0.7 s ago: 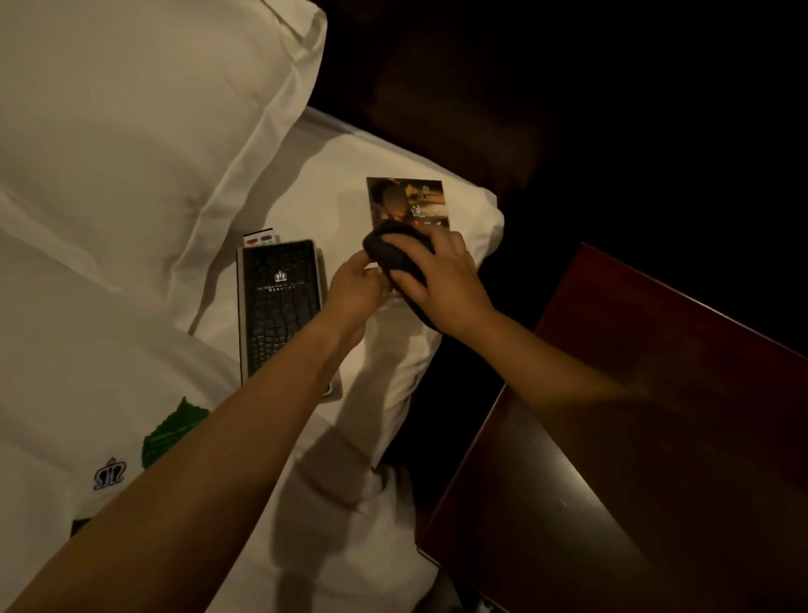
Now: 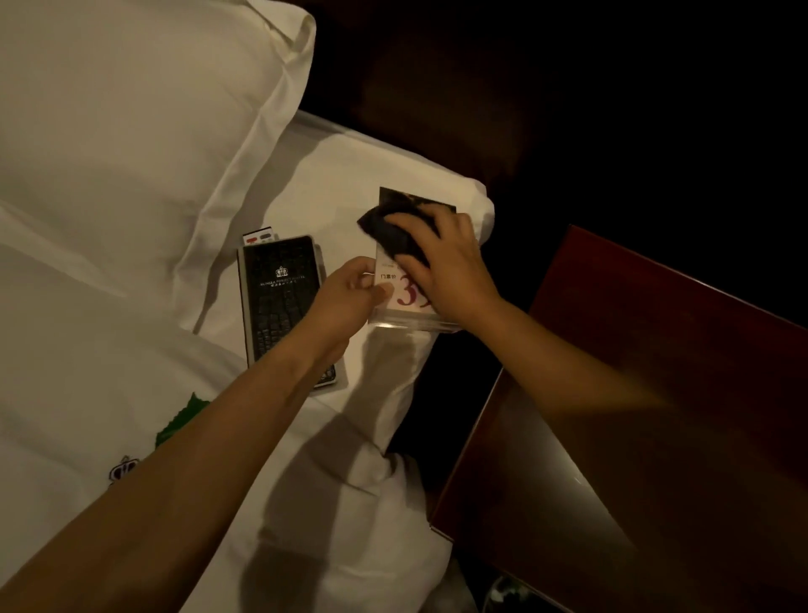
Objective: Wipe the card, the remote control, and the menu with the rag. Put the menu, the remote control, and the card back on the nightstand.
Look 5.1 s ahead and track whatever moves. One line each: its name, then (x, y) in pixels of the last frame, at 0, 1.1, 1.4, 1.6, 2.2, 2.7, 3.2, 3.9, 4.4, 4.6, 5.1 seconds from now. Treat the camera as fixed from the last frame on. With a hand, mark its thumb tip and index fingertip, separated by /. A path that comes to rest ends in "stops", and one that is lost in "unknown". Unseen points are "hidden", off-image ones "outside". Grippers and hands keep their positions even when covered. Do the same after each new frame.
acrylic menu stand with 39 price: (414, 259) (666, 236) (661, 238) (646, 242) (644, 227) stops
dark rag: (396, 230) (640, 422) (645, 448) stops
black leather remote control holder: (287, 312) (287, 312) (287, 312) (287, 312) (287, 312) (289, 320) (289, 317) (342, 279) (623, 337) (726, 390) outside
left hand: (388, 286)/(396, 274) (604, 253)/(607, 243) (603, 252)/(616, 243) (596, 251)/(607, 231) (539, 243)/(560, 210) (301, 287)/(286, 257) (273, 321)/(254, 319) (322, 291)/(298, 268) (617, 346)/(583, 304) (733, 398)/(687, 346) outside/(807, 425)
right hand: (399, 253)/(392, 212) (631, 418)/(653, 408) (664, 305)/(695, 283) (646, 288)/(671, 258) (646, 305)/(665, 277) (394, 299)/(393, 287) (301, 315)/(326, 312) (365, 284)/(380, 274) (677, 358)/(684, 342) (793, 423)/(790, 408) outside

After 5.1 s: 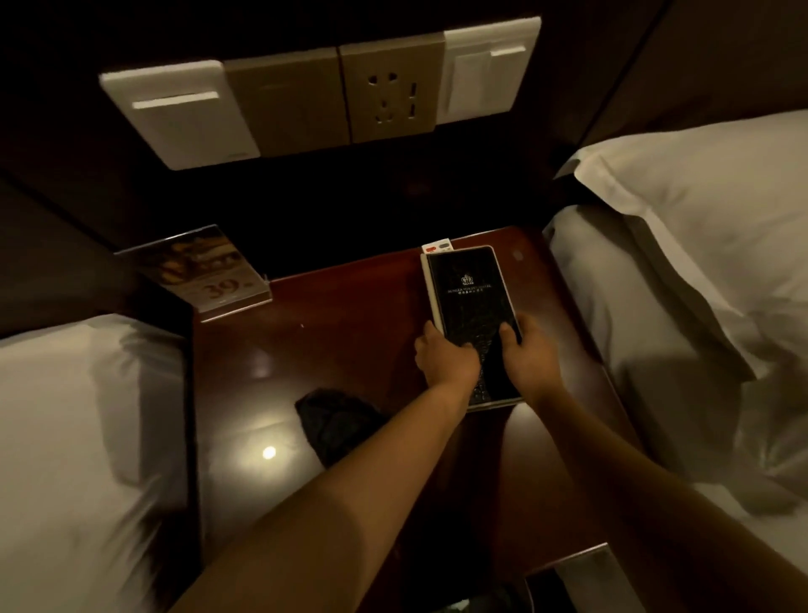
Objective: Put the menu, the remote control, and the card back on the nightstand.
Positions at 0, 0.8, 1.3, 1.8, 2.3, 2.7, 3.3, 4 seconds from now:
black leather remote control holder: (473, 325) (498, 316) (500, 310) stops
white card with green leaf: outside outside outside outside outside outside (322, 321) (356, 263)
left hand: (464, 341)/(433, 319) (430, 322)/(407, 292) (71, 497)/(69, 457) outside outside outside (260, 338)/(251, 315) (318, 289)/(299, 249)
right hand: (505, 324)/(501, 321) (460, 313)/(462, 282) (174, 428)/(190, 388) outside outside outside/(3, 569) (354, 302)/(378, 260) (390, 268)/(409, 226)

